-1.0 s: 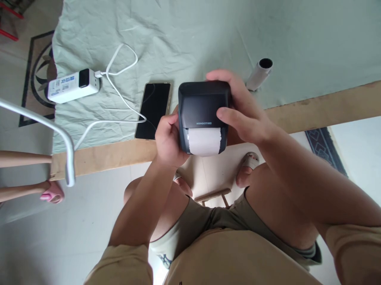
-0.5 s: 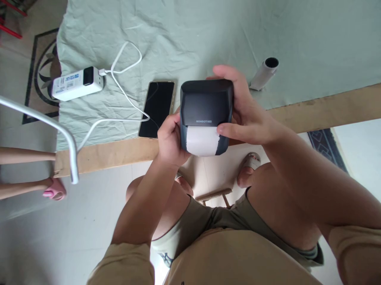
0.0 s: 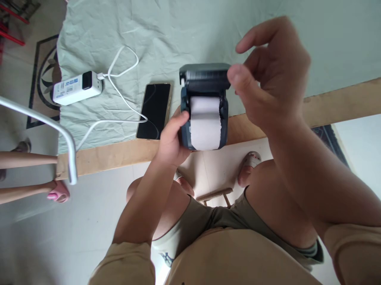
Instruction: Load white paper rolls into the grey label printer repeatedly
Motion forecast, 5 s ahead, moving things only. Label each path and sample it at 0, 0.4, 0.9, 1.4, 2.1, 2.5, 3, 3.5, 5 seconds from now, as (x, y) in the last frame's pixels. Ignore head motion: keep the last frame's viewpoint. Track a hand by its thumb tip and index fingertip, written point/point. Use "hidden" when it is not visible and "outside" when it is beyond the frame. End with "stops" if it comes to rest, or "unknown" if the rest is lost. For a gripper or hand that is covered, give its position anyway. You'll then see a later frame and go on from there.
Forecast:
white paper roll with narrow core: (205, 109) (207, 109) (228, 71) (346, 14) (286, 63) stops
white paper roll with wide black core: (260, 69) (260, 69) (260, 69) (260, 69) (260, 69) (254, 69) (230, 79) (211, 102) (204, 134)
left hand: (188, 109)/(199, 107) (197, 113)/(202, 106) (189, 110)/(198, 109) (188, 110)/(199, 107) (189, 110)/(199, 108) (187, 110)/(199, 106) (192, 111)/(201, 98) (195, 111)/(202, 98) (191, 117)/(195, 104)
right hand: (230, 67)/(235, 61) (216, 101)/(217, 105) (243, 89)/(240, 57) (312, 44)/(323, 12) (269, 75)/(277, 35) (249, 84)/(249, 52) (229, 98)/(226, 67) (222, 99)/(213, 101) (215, 115)/(210, 80)

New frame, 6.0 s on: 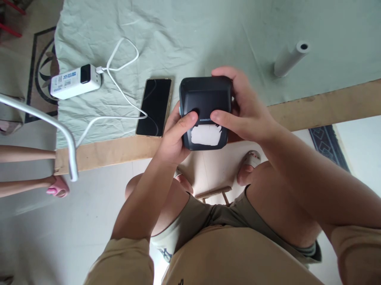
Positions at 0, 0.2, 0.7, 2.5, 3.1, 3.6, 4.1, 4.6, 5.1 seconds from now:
grey label printer: (205, 112) (205, 112) (204, 112) (203, 104) (203, 104) (204, 104) (203, 103) (205, 105) (205, 106)
white paper roll with narrow core: (292, 59) (292, 59) (292, 59) hidden hidden (287, 55) (302, 41) (220, 75) (205, 102)
white paper roll with wide black core: (205, 135) (205, 134) (202, 134) (267, 49) (237, 80) stops
left hand: (196, 109)/(200, 102) (180, 98)/(204, 96) (177, 101)/(196, 104) (179, 98)/(201, 101) (180, 99)/(201, 100) (179, 99)/(198, 100) (182, 98)/(202, 98) stops
right hand: (210, 120)/(210, 78) (212, 114)/(211, 76) (215, 125)/(207, 73) (256, 47)/(244, 53) (252, 77)/(261, 37) (275, 79)/(282, 44) (290, 54)/(298, 22) (231, 96)/(216, 42) (215, 96)/(211, 102)

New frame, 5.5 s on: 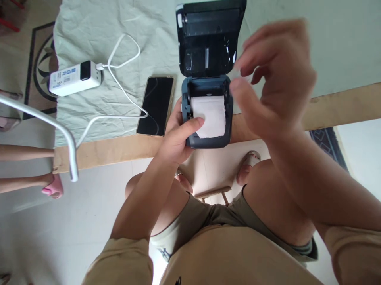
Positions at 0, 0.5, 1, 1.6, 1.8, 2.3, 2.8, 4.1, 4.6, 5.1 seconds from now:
white paper roll with narrow core: (208, 109) (213, 112) (207, 141) (206, 137) (206, 134) (200, 137) (212, 107) hidden (281, 63) (281, 63)
white paper roll with wide black core: (242, 79) (242, 79) (242, 79) (242, 79) (242, 79) (242, 79) (242, 79) (242, 79) (242, 79) (248, 66)
left hand: (204, 116)/(199, 101) (213, 129)/(202, 92) (191, 106)/(197, 94) (180, 94)/(208, 96) (175, 97)/(202, 98) (184, 102)/(195, 109) (190, 102)/(205, 99) (177, 98)/(207, 96) stops
right hand: (232, 87)/(228, 76) (227, 97)/(223, 74) (210, 121)/(211, 71) unknown

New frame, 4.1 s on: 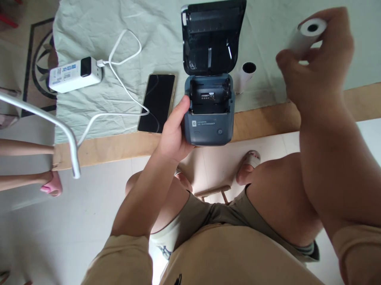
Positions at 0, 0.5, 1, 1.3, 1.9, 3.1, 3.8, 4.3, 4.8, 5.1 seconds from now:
white paper roll with wide black core: (246, 77) (246, 77) (251, 63) (270, 53) (213, 99) (212, 124) (207, 129) (203, 127) (201, 125) (213, 98)
left hand: (179, 94)/(209, 93) (180, 93)/(205, 93) (180, 94)/(207, 93) (184, 93)/(208, 92) (196, 97)/(206, 92) (203, 112)/(199, 92) (190, 97)/(204, 101) (182, 102)/(192, 108) unknown

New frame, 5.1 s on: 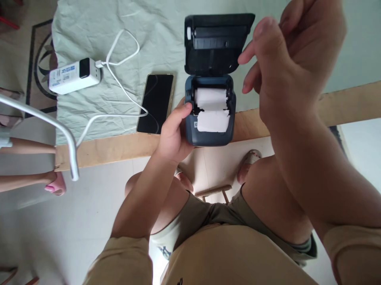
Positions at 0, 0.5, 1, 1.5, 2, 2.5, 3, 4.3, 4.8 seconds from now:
grey label printer: (210, 103) (212, 106) (208, 102) (208, 102) (208, 103) (208, 104) (210, 105) (208, 106) (207, 111)
white paper roll with narrow core: (286, 59) (286, 59) (286, 59) (286, 59) (282, 61) (302, 52) (221, 85) (210, 126) (207, 140)
white paper roll with wide black core: (211, 100) (214, 103) (277, 48) (240, 79) (240, 82) stops
left hand: (191, 100)/(202, 100) (200, 103)/(209, 101) (186, 100)/(202, 102) (185, 100)/(201, 103) (181, 100)/(199, 104) (182, 100)/(200, 103) (200, 104)/(206, 98) (210, 122)/(197, 88) (196, 107)/(201, 101)
right hand: (258, 21)/(279, 49) (218, 110)/(215, 97) (253, 57)/(253, 53) (232, 95)/(238, 70) (267, 75)/(276, 47) (294, 48)/(293, 30) (224, 95)/(219, 83) (219, 105)/(216, 95) (211, 116)/(211, 72)

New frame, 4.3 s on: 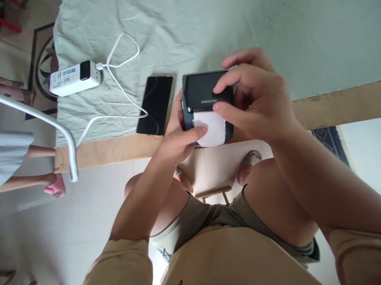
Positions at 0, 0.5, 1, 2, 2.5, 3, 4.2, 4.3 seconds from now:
white paper roll with narrow core: (210, 127) (206, 140) (208, 138) (209, 137) (203, 137) (203, 134) (322, 31) (320, 45)
left hand: (210, 122)/(196, 89) (195, 107)/(200, 101) (197, 107)/(200, 101) (192, 103)/(203, 98) (175, 100)/(197, 100) (177, 96)/(201, 101) (180, 96)/(202, 94) (180, 95)/(203, 93)
right hand: (218, 106)/(216, 96) (211, 117)/(210, 72) (211, 117)/(212, 75) (211, 114)/(214, 73) (209, 125)/(211, 65) unknown

